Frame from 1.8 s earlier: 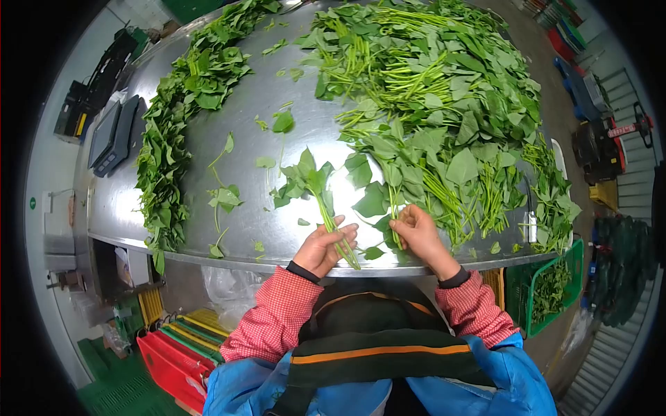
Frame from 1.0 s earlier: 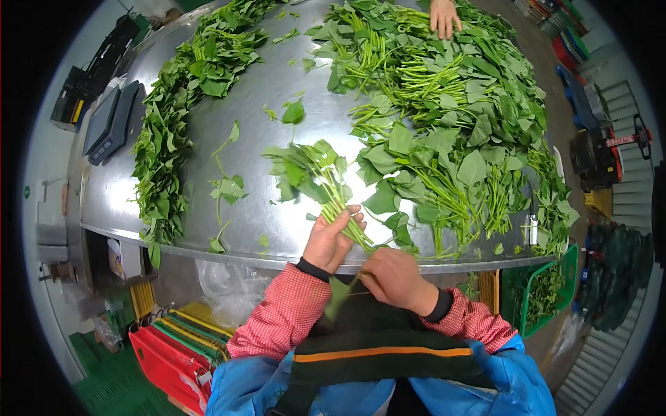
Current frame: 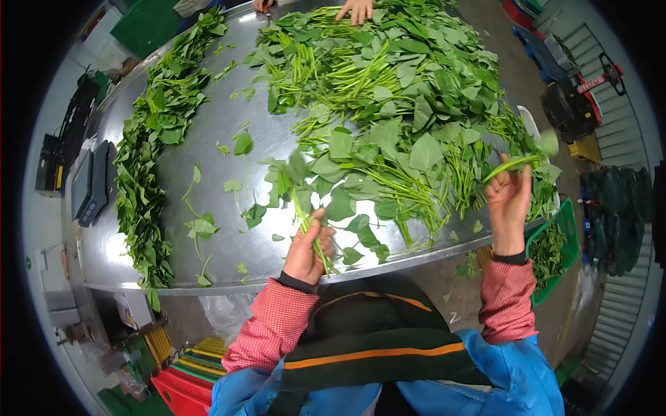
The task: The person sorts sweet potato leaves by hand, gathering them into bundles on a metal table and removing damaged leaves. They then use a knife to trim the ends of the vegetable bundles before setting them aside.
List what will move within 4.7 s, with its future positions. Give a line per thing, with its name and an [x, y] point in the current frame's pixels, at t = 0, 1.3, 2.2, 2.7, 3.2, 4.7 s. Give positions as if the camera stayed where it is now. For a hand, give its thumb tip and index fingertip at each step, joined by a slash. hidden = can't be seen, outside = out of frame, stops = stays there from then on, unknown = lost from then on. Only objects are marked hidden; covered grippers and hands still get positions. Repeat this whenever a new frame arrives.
bundle of sweet potato leaves: [297, 203] [292, 211] [302, 209] [324, 195] [323, 197] [343, 199]
left hand: [315, 222]/[323, 214] [319, 228]/[326, 227] [337, 229]/[331, 224] [359, 237]/[349, 221] [355, 234]/[346, 220] [363, 240]/[364, 231]
right hand: [527, 163]/[506, 160] [393, 218]/[385, 222] [357, 290]/[362, 290] [368, 239]/[370, 234] [372, 223]/[380, 223] [395, 181]/[395, 170]

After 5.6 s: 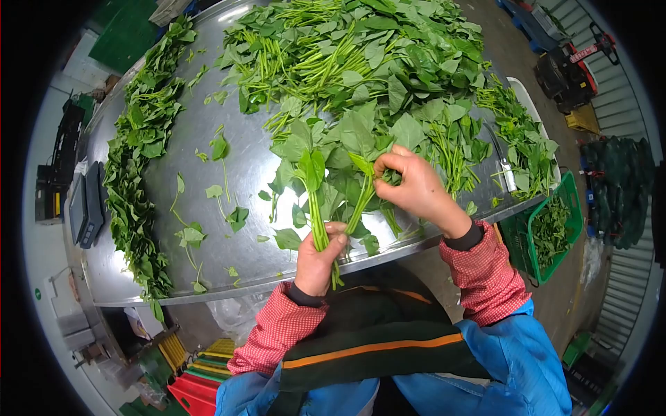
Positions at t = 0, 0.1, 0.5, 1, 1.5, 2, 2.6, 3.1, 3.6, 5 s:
bundle of sweet potato leaves: [323, 192] [320, 194] [258, 208] [282, 197] [291, 199] [294, 194] [312, 185] [242, 196] [252, 187] [258, 196]
left hand: [344, 238]/[343, 227] [341, 238]/[340, 227] [291, 227]/[287, 218] [313, 223]/[318, 218] [333, 223]/[327, 218] [320, 216]/[324, 211] [355, 226]/[350, 218] [278, 219]/[274, 210] [285, 216]/[287, 212] [293, 202]/[293, 199]
right hand: [379, 183]/[383, 173] [383, 172]/[386, 165] [368, 204]/[370, 199] [398, 189]/[405, 184] [357, 241]/[366, 237] [411, 178]/[419, 180] [360, 204]/[371, 201] [357, 243]/[373, 241] [398, 199]/[395, 205] [370, 221]/[389, 217]

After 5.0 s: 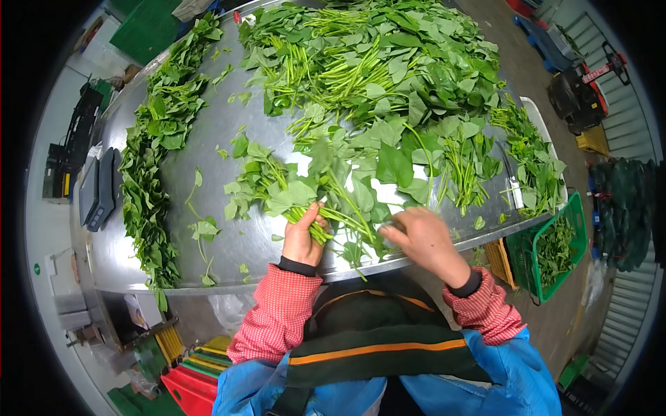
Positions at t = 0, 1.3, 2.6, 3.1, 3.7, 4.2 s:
bundle of sweet potato leaves: [279, 196] [309, 194] [322, 180] [285, 174] [322, 171] [333, 163]
left hand: [313, 204]/[312, 201] [335, 225]/[337, 223] [359, 209]/[354, 204] [326, 209]/[320, 206] [358, 207]/[351, 205] [358, 201]/[354, 199]
right hand: [386, 227]/[403, 224] [437, 193]/[449, 184] [436, 212]/[439, 208] [400, 186]/[411, 192] [398, 214]/[402, 212] [451, 208]/[466, 205]

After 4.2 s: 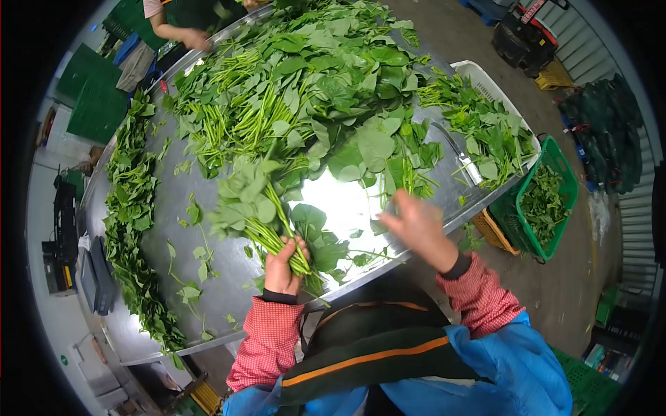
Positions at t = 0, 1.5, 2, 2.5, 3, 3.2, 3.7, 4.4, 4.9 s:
bundle of sweet potato leaves: [258, 213] [251, 224] [261, 211] [233, 222] [210, 228] [240, 227] [223, 232] [237, 223] [243, 206]
left hand: [292, 240]/[288, 240] [278, 247]/[281, 249] [302, 227]/[294, 226] [275, 228]/[268, 231] [245, 227]/[238, 232] [271, 225]/[269, 226] [249, 226]/[244, 233] [279, 221]/[271, 225] [279, 220]/[274, 222]
right hand: [382, 219]/[400, 210] [359, 222]/[357, 225] [336, 240]/[338, 237] [332, 225]/[340, 225] [357, 227]/[367, 206] [319, 245]/[319, 226] [365, 227]/[371, 220] [350, 250]/[367, 250] [336, 242]/[340, 235]

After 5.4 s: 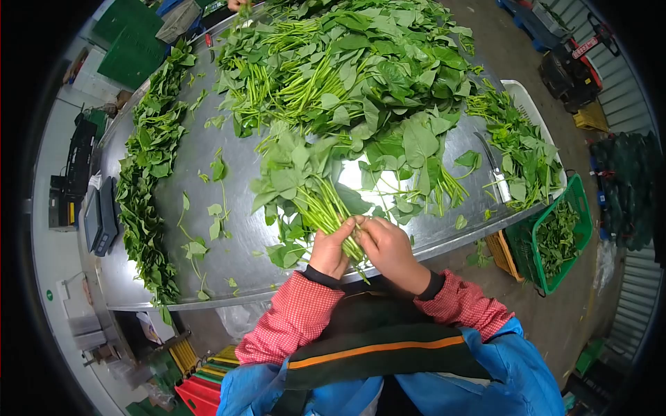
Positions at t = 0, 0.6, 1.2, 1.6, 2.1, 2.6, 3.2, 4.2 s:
bundle of sweet potato leaves: [310, 196] [321, 190] [311, 184] [330, 189] [332, 207] [282, 191] [300, 181] [288, 191]
left hand: [350, 220]/[354, 217] [359, 231]/[356, 223] [347, 219]/[349, 215] [359, 226]/[358, 221] [367, 245]/[372, 243] [321, 217]/[320, 217] [327, 217]/[331, 214] [332, 230]/[330, 224]
right hand: [362, 234]/[364, 224] [361, 211]/[374, 209] [361, 261]/[366, 257] [366, 254]/[373, 246] [380, 232]/[383, 232] [374, 258]/[383, 248] [456, 180]/[447, 187] [413, 215]/[411, 212]

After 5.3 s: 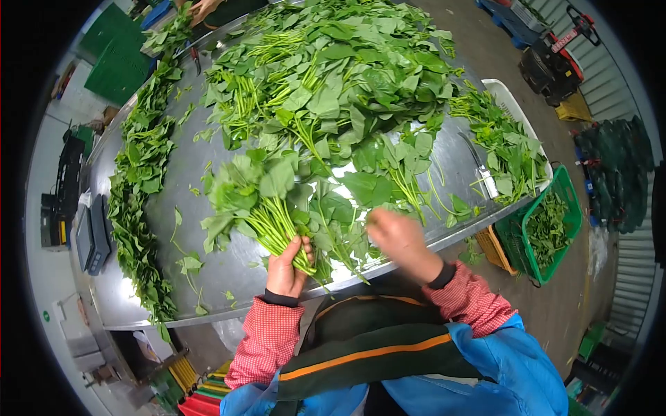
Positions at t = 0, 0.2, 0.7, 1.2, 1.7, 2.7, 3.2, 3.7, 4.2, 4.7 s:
bundle of sweet potato leaves: [262, 208] [278, 212] [250, 208] [229, 215] [280, 207] [299, 211] [348, 206] [254, 220] [181, 287] [118, 306]
left hand: [297, 239]/[301, 233] [311, 242]/[313, 236] [287, 230]/[289, 227] [273, 238]/[273, 234] [319, 245]/[317, 237] [330, 244]/[330, 236] [327, 267]/[326, 246] [221, 269]/[214, 249] [191, 326]/[196, 318] [174, 347]/[182, 332]
right hand: [371, 230]/[380, 225] [419, 203]/[427, 199] [393, 189]/[402, 169] [322, 178]/[324, 176] [320, 221]/[330, 218] [337, 269]/[342, 263] [357, 235]/[347, 229] [290, 265]/[287, 258] [192, 305]/[161, 299] [125, 315]/[108, 302]

